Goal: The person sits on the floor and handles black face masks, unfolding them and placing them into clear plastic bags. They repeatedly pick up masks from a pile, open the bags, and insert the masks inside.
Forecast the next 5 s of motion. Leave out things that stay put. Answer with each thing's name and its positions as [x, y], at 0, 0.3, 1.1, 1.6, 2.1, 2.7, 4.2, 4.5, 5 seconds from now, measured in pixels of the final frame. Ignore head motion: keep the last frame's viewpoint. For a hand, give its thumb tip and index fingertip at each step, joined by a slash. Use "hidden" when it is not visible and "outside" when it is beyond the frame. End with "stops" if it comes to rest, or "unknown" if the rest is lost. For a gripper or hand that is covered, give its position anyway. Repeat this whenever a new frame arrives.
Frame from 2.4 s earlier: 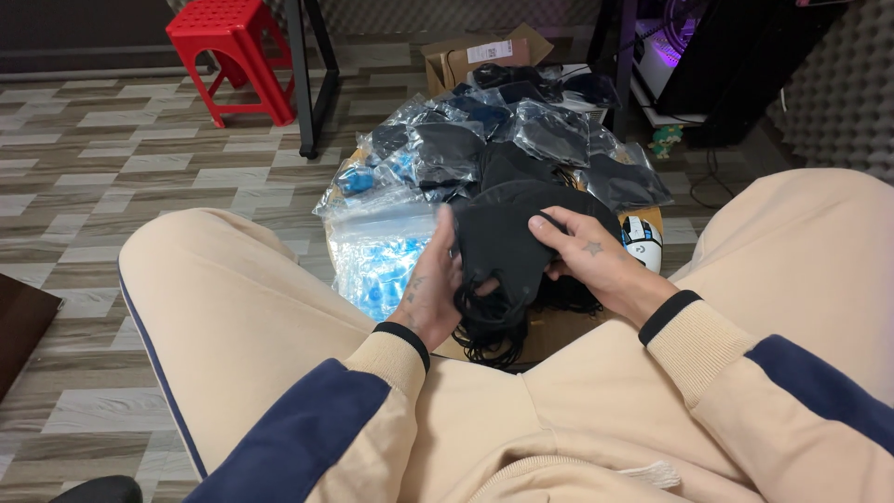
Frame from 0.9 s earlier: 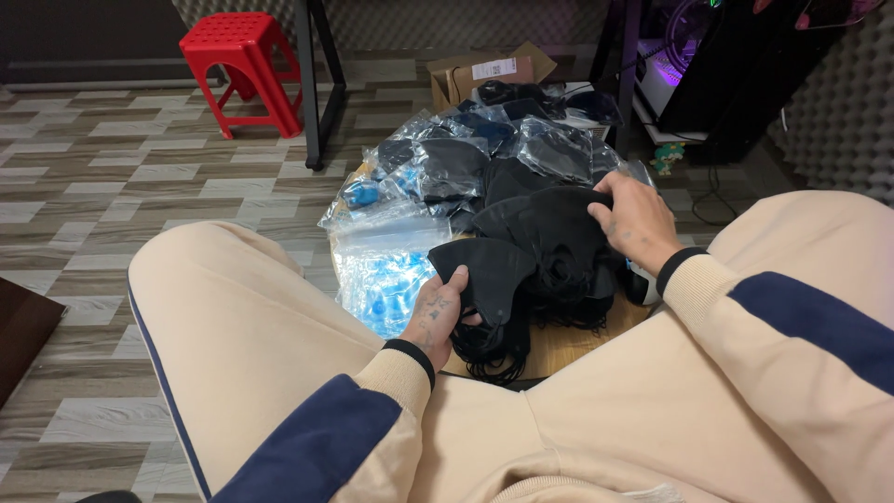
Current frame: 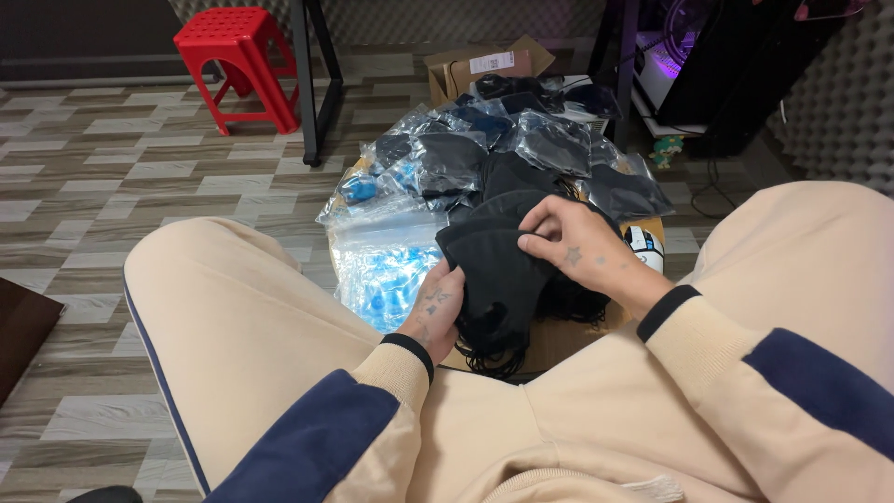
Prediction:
black face mask: hidden hidden hidden hidden hidden [559, 233] [576, 215] [522, 253] [498, 265]
left hand: [483, 242]/[483, 242] [473, 224]/[493, 243] [445, 217]/[476, 206] [441, 215]/[477, 210] [483, 245]/[491, 258] [465, 249]/[470, 262] [458, 249]/[461, 258] [459, 244]/[461, 254] [480, 238]/[480, 244]
right hand: [523, 246]/[523, 230] [529, 240]/[536, 231] [526, 232]/[516, 250] [518, 233]/[511, 250] [520, 233]/[520, 243] [580, 226]/[587, 196] [616, 189]/[614, 183] [559, 225]/[549, 220] [530, 246]/[536, 239]

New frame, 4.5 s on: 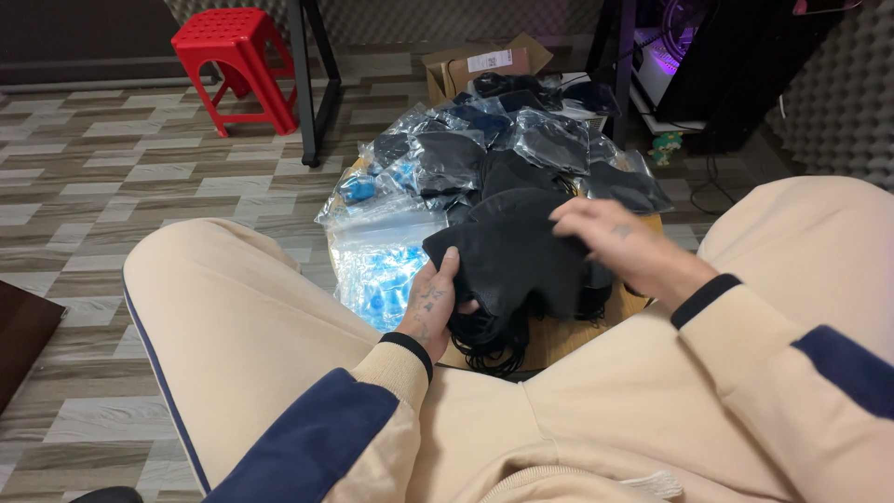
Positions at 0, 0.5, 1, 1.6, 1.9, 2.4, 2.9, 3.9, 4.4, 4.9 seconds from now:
stack of black face masks: [478, 282] [489, 286] [495, 279] [495, 276] [498, 274] [482, 279] [484, 279] [469, 273] [489, 287] [495, 281]
black face mask: [521, 251] [496, 264] [499, 264] [496, 262] [500, 259] hidden hidden hidden hidden hidden
black face mask: hidden hidden hidden hidden hidden [551, 230] [551, 230] [543, 247] [493, 265] [498, 264]
left hand: [457, 243]/[460, 253] [478, 237]/[479, 243] [473, 236]/[482, 250] [451, 216]/[481, 209] [473, 221]/[493, 236] [456, 248]/[464, 267] [457, 248]/[465, 265] [449, 240]/[451, 251] [479, 232]/[481, 246] [469, 226]/[476, 252]
right hand: [557, 223]/[547, 219] [529, 244]/[535, 238] [520, 246]/[528, 241] [520, 240]/[514, 263] [514, 237]/[516, 255] [558, 229]/[561, 213] [565, 231]/[588, 191] [566, 221]/[559, 219] [525, 248]/[533, 239] [527, 245]/[533, 238]

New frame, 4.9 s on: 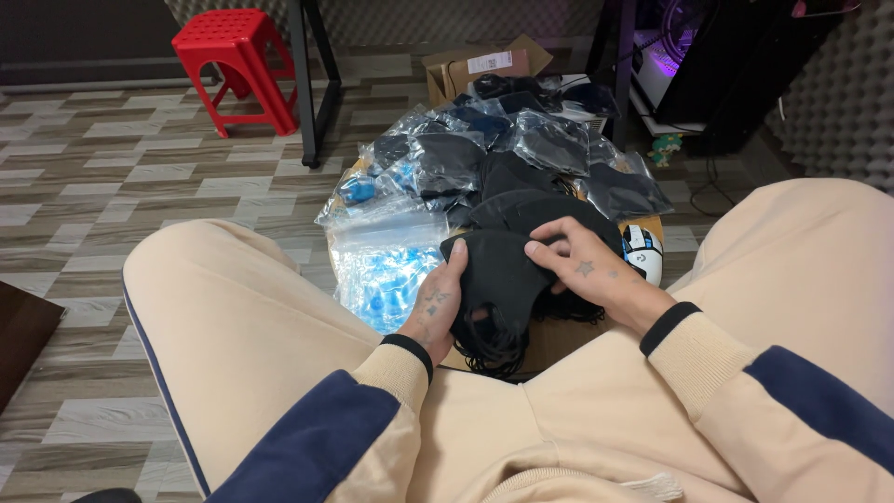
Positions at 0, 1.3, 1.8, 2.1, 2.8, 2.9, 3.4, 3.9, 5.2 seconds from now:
black face mask: hidden hidden [552, 230] [552, 230] [574, 218] [576, 216] [490, 268] [497, 266] [502, 261]
left hand: [468, 228]/[476, 255] [473, 246]/[483, 262] [455, 251]/[464, 266] [456, 252]/[466, 266] [452, 250]/[459, 263] [449, 248]/[454, 260] [464, 239]/[466, 250] [459, 209]/[474, 243] [468, 219]/[488, 218]
right hand: [526, 248]/[533, 241] [523, 240]/[528, 248] [566, 242]/[573, 198] [569, 236]/[580, 192] [604, 188]/[601, 181] [607, 188]/[605, 184] [514, 248]/[513, 238] [525, 246]/[534, 238] [524, 239]/[520, 250]

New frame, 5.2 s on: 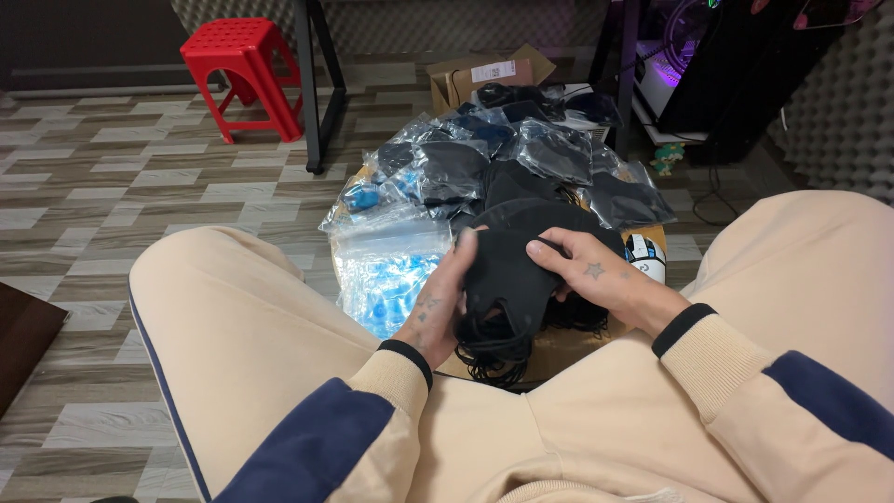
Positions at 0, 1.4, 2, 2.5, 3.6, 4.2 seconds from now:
stack of black face masks: [503, 282] [538, 255] [536, 257] [536, 258] [549, 214] [525, 267]
clear plastic bag: [388, 268] [400, 274] [396, 274] [398, 268] [498, 251] [520, 265]
left hand: [473, 226]/[492, 225] [396, 281]/[355, 273] [358, 271]/[350, 269] [392, 240]/[384, 237] [521, 251]/[506, 225] [536, 256]/[528, 221]
right hand: [528, 246]/[524, 257] [551, 246]/[566, 238] [554, 250]/[571, 243] [548, 255]/[556, 250] [558, 220]/[540, 203] [560, 261]/[544, 256]

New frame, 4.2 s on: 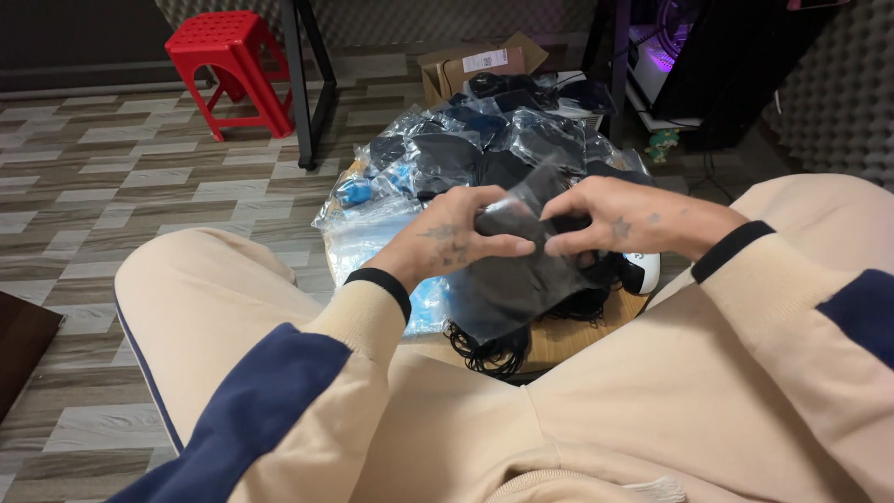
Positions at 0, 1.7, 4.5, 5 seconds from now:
stack of black face masks: [520, 258] [509, 170] hidden hidden
clear plastic bag: [514, 257] [506, 164] hidden hidden
left hand: [530, 247]/[521, 212] [482, 198]/[474, 203] [501, 304]/[497, 298] [500, 306]/[496, 300]
right hand: [555, 252]/[538, 247] [564, 200]/[562, 209] [802, 195]/[804, 177] [758, 220]/[757, 207]

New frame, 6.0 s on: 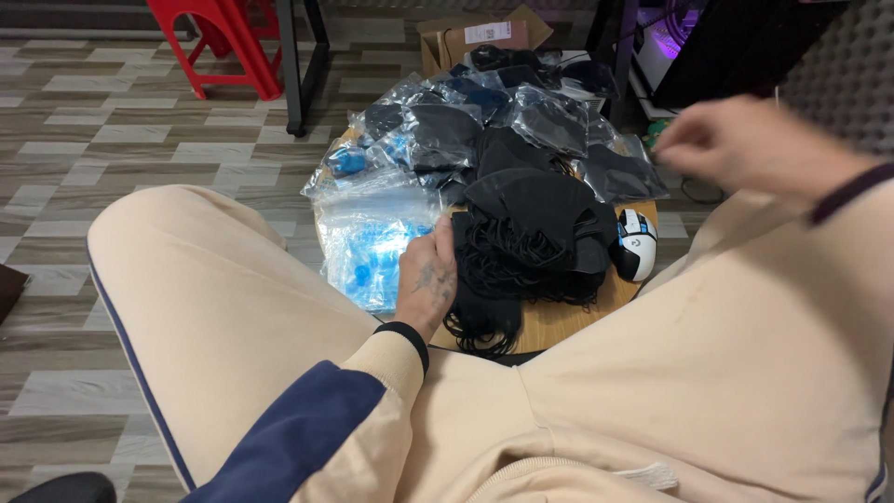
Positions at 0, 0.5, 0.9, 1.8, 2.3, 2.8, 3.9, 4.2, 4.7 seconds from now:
black face mask: [539, 215] [539, 215] [539, 215] [540, 215] [547, 233] [496, 261] [479, 260] [477, 259] [463, 250]
black face mask: hidden hidden hidden hidden hidden [541, 212] [541, 212] [541, 212] [562, 208]
left hand: [444, 218]/[435, 266] [449, 227]/[450, 275] [452, 228]/[452, 275] [458, 234]/[457, 276] [478, 217]/[474, 262] [495, 240]/[487, 251] [477, 240]/[472, 248] [474, 242]/[466, 247] [453, 225]/[450, 236]
right hand: [666, 159]/[663, 154] [544, 238]/[553, 190] [561, 229]/[558, 199] [567, 202]/[579, 183] [586, 206]/[582, 199] [546, 239]/[535, 235] [556, 231]/[545, 224] [569, 209]/[577, 188] [602, 179]/[598, 173]

